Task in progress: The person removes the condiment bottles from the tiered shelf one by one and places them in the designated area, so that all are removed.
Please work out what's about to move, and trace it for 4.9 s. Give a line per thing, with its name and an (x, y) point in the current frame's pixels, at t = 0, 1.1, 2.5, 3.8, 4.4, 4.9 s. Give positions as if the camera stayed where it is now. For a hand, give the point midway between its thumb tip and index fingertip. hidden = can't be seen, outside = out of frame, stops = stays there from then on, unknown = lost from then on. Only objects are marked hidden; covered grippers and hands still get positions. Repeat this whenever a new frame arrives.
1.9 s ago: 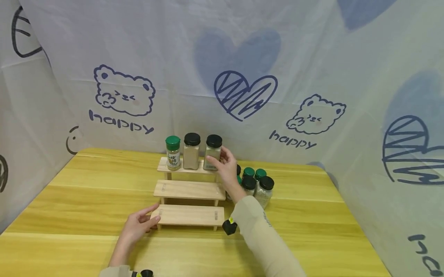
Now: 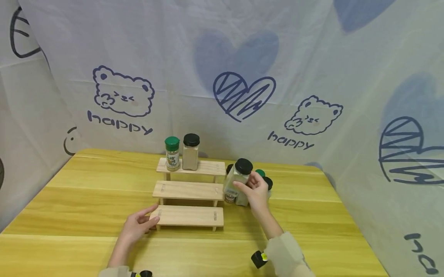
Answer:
black-capped jar of greenish spice: (237, 181) (234, 195) (230, 201) stops
right hand: (236, 175) (235, 194) (231, 198) (237, 201) (238, 205) (230, 207)

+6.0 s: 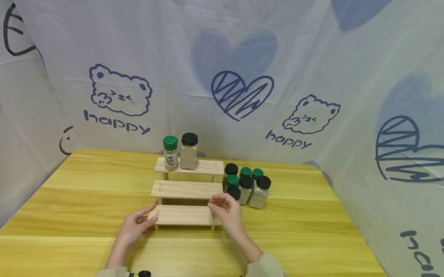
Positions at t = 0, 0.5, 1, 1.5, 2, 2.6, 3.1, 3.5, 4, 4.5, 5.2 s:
black-capped jar of beige powder: (189, 152) (189, 152) (189, 152) (189, 152) (189, 152) (189, 152) (189, 152) (189, 152) (190, 153) (193, 156) (200, 157)
right hand: (209, 197) (204, 187) (203, 176) (201, 167) (197, 154) (193, 149) (190, 150) (191, 150) (192, 152) (197, 154) (202, 156)

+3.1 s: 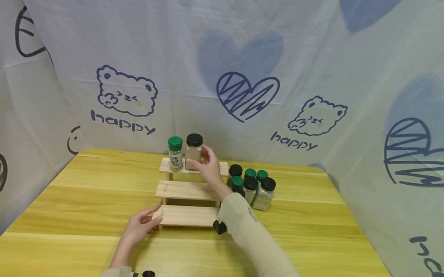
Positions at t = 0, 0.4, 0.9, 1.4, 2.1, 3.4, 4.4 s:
black-capped jar of beige powder: (194, 152) (193, 152) (195, 154) (198, 156) (204, 158) (216, 191) (231, 214)
right hand: (195, 150) (196, 151) (197, 153) (201, 154) (207, 156) (218, 188) (233, 209)

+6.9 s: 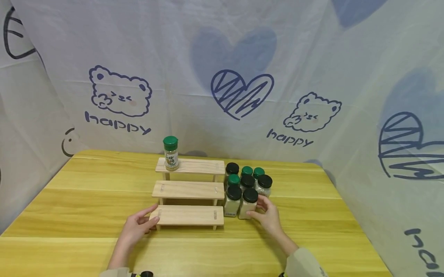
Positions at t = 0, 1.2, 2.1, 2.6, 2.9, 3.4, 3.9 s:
right hand: (248, 200) (250, 209) (233, 207) (224, 203) (217, 199) (209, 190) (199, 178)

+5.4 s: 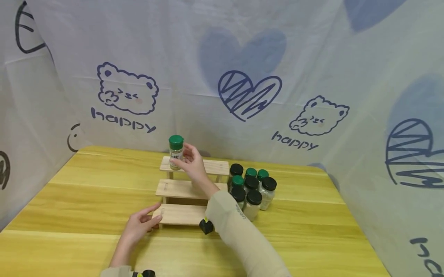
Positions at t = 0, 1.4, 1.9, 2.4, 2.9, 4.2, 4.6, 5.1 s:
green-capped labeled spice bottle: (176, 152) (179, 153) (185, 154) (191, 159) (200, 173) (229, 207) (238, 212) (253, 216)
right hand: (179, 150) (179, 153) (184, 154) (189, 161) (198, 173) (225, 204) (234, 209) (248, 213)

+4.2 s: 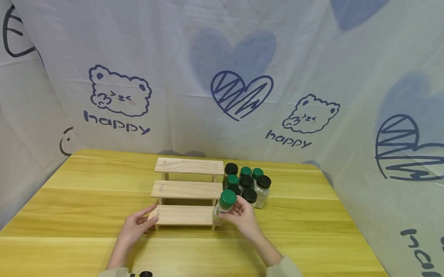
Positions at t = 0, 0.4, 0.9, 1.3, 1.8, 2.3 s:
green-capped labeled spice bottle: (224, 206) (234, 211) (249, 215) (261, 215) (264, 206) (261, 206)
right hand: (220, 203) (229, 207) (243, 211) (255, 212) (258, 204) (257, 204)

